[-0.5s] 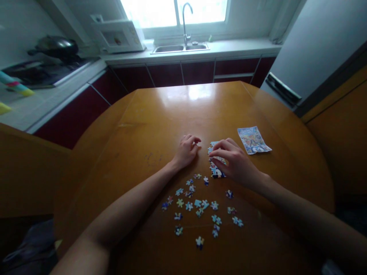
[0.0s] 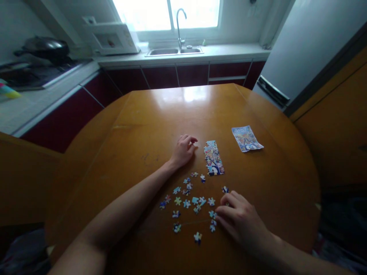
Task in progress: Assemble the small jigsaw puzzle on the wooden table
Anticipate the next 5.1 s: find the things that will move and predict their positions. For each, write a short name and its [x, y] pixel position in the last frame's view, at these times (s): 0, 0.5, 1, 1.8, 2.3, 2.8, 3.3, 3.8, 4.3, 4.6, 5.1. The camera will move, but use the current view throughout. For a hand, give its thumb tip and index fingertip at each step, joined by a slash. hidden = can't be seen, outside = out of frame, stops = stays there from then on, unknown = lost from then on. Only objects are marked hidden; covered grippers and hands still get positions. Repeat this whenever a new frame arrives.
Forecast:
light blue puzzle piece: [233, 215] [233, 215] [233, 215] [229, 183] [210, 143] [205, 145] stops
left hand: [192, 145]/[197, 143] [192, 145]/[197, 143] [192, 145]/[197, 143] [192, 145]/[197, 143] [193, 145]/[198, 143] [197, 148]/[203, 144] [197, 150]/[204, 146] stops
right hand: [219, 213]/[218, 218] [223, 211]/[219, 215] [243, 211]/[239, 211] [235, 186]/[232, 185] [213, 146]/[213, 146] [207, 145]/[207, 145] [209, 144]/[207, 144] [211, 145]/[206, 147] stops

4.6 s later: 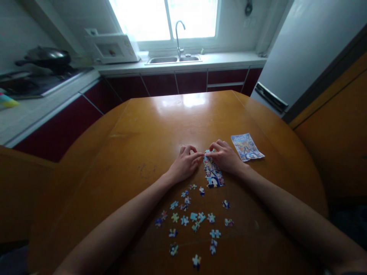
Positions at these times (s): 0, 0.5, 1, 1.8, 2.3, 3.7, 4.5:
left hand: [198, 161]/[205, 156] [198, 161]/[205, 156] [198, 161]/[205, 156] [196, 160]/[204, 156] [197, 158]/[202, 154] [201, 155]/[201, 155] [204, 154]/[205, 155]
right hand: [211, 156]/[206, 158] [210, 156]/[205, 158] [214, 151]/[207, 153] [219, 147]/[212, 149] [217, 149]/[212, 153] [213, 157]/[206, 159] [211, 155]/[207, 159]

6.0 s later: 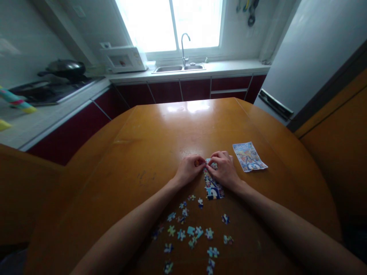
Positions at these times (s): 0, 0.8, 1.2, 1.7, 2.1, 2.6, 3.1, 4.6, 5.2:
light blue puzzle piece: [206, 163] [205, 163] [204, 159] [201, 154] [204, 159] [206, 159] [205, 163] stops
left hand: [205, 165]/[206, 164] [203, 163]/[206, 164] [203, 158]/[203, 159] [201, 154]/[202, 152] [204, 156]/[200, 157] [203, 161]/[205, 158] [203, 163]/[205, 165] [194, 162]/[204, 163] [194, 160]/[202, 162]
right hand: [206, 166]/[209, 167] [207, 166]/[209, 166] [207, 166]/[206, 166] [208, 167]/[206, 169] [206, 162]/[205, 158] [209, 160]/[207, 159] [210, 163]/[206, 163] [216, 161]/[208, 164] [217, 159]/[210, 161]

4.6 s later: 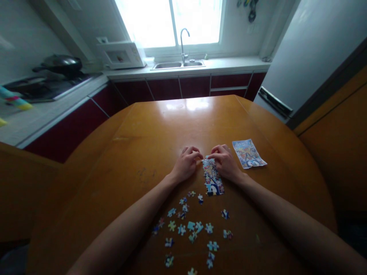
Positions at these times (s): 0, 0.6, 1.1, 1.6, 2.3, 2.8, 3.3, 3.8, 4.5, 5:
pale blue puzzle piece: [199, 226] [199, 226] [199, 226] [199, 226] [199, 223] [205, 200] [209, 180] [213, 164] [204, 158] [205, 159]
left hand: [193, 159]/[203, 160] [194, 157]/[202, 159] [196, 160]/[204, 161] [192, 156]/[199, 154] [192, 154]/[199, 154] [194, 153]/[199, 154] [194, 154]/[199, 154] [195, 154]/[200, 155] [195, 155]/[201, 156] [199, 158]/[205, 160]
right hand: [215, 158]/[207, 161] [217, 156]/[209, 158] [215, 161]/[207, 163] [204, 196]/[202, 199] [204, 221]/[204, 227] [205, 215]/[203, 221] [206, 224]/[206, 226] [213, 167]/[212, 167] [208, 156]/[206, 157] [213, 157]/[205, 160]

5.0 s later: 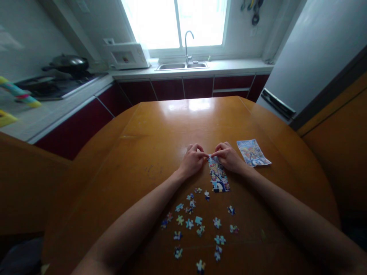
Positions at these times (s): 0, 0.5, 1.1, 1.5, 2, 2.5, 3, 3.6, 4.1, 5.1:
multicolored puzzle piece: [198, 190] [198, 190] [198, 190] [198, 190] [198, 190] [198, 190] [198, 190] [198, 190] [198, 190] [202, 198]
left hand: [205, 156]/[210, 158] [201, 158]/[211, 159] [200, 158]/[211, 157] [200, 158]/[210, 157] [199, 156]/[207, 153] [200, 155]/[207, 153] [200, 155]/[207, 154] [192, 144]/[197, 141] [187, 181]/[190, 177] [197, 211]/[208, 202]
right hand: [218, 155]/[210, 158] [221, 150]/[215, 152] [222, 149]/[216, 151] [222, 149]/[216, 151] [222, 150]/[216, 151] [221, 150]/[216, 152] [222, 150]/[217, 152] [221, 149]/[217, 151] [222, 150]/[217, 151] [216, 204]/[211, 211]

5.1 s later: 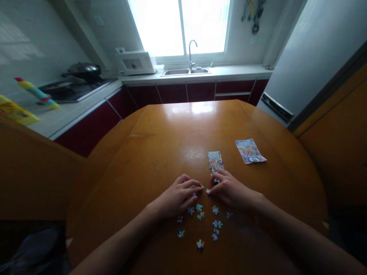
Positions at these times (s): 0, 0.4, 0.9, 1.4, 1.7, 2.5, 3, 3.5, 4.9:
pale green and navy puzzle piece: [200, 244] [200, 244] [200, 244] [199, 247] [208, 195] [211, 182] stops
white and navy puzzle piece: [208, 192] [214, 202] stops
multicolored puzzle piece: [202, 188] [203, 199] stops
left hand: [197, 198]/[207, 191] [195, 194]/[204, 194] [186, 183]/[192, 181] [189, 187]/[195, 185] stops
right hand: [214, 193]/[209, 199] [227, 178]/[223, 182] [219, 232]/[214, 236] [201, 246]/[206, 250] [210, 199]/[211, 201] [212, 183]/[213, 184] [212, 183]/[213, 185] [213, 182]/[211, 184] [221, 176]/[215, 179]

